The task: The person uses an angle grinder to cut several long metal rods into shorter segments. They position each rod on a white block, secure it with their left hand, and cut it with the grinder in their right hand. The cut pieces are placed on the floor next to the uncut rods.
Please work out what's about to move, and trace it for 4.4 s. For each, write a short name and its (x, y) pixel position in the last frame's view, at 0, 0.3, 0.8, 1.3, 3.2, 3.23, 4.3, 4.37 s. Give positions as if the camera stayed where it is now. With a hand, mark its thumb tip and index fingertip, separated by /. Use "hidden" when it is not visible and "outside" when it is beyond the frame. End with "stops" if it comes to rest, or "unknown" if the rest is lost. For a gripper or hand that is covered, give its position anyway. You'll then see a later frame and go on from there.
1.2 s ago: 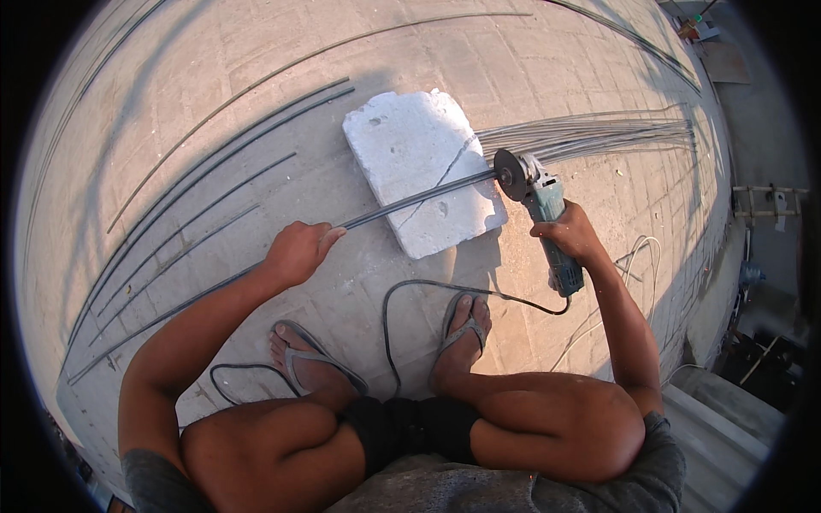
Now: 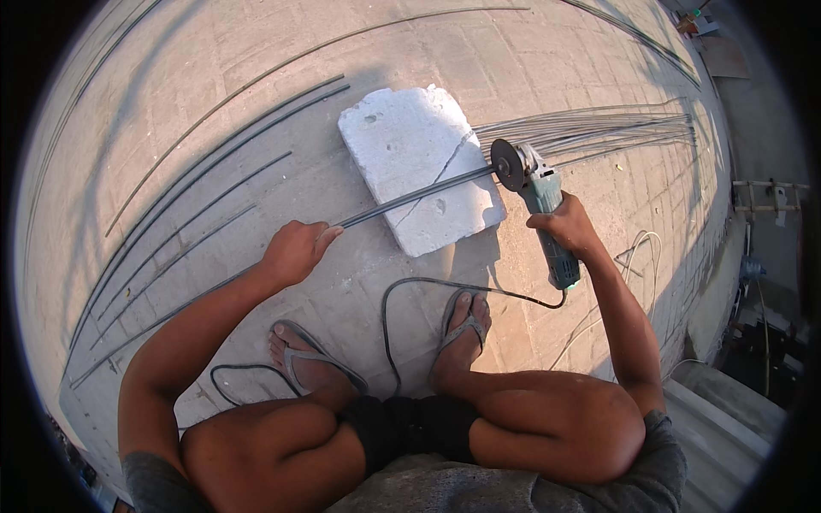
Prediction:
teal angle grinder: (544, 206) (543, 205) (544, 204) (544, 204) (579, 207) (580, 207) (590, 208) (588, 208)
left hand: (339, 230)/(320, 244) (339, 230)/(320, 244) (338, 229)/(319, 244) (339, 229)/(320, 244) (343, 230)/(325, 227) (346, 230)/(328, 222) (484, 288)/(497, 262) (481, 290)/(495, 266)

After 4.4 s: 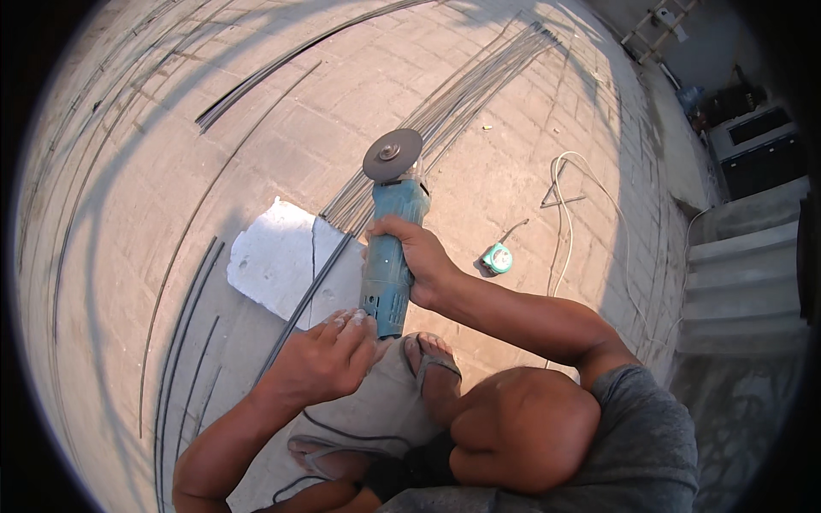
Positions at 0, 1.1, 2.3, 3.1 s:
teal angle grinder: (391, 236) (441, 206) (514, 200) (509, 194)
left hand: (376, 349)/(364, 329) (378, 349)/(366, 314) (284, 338)/(278, 328) (276, 330)/(270, 319)
right hand: (375, 226)/(369, 231) (419, 217)/(429, 213) (501, 197)/(519, 209) (422, 226)/(435, 236)

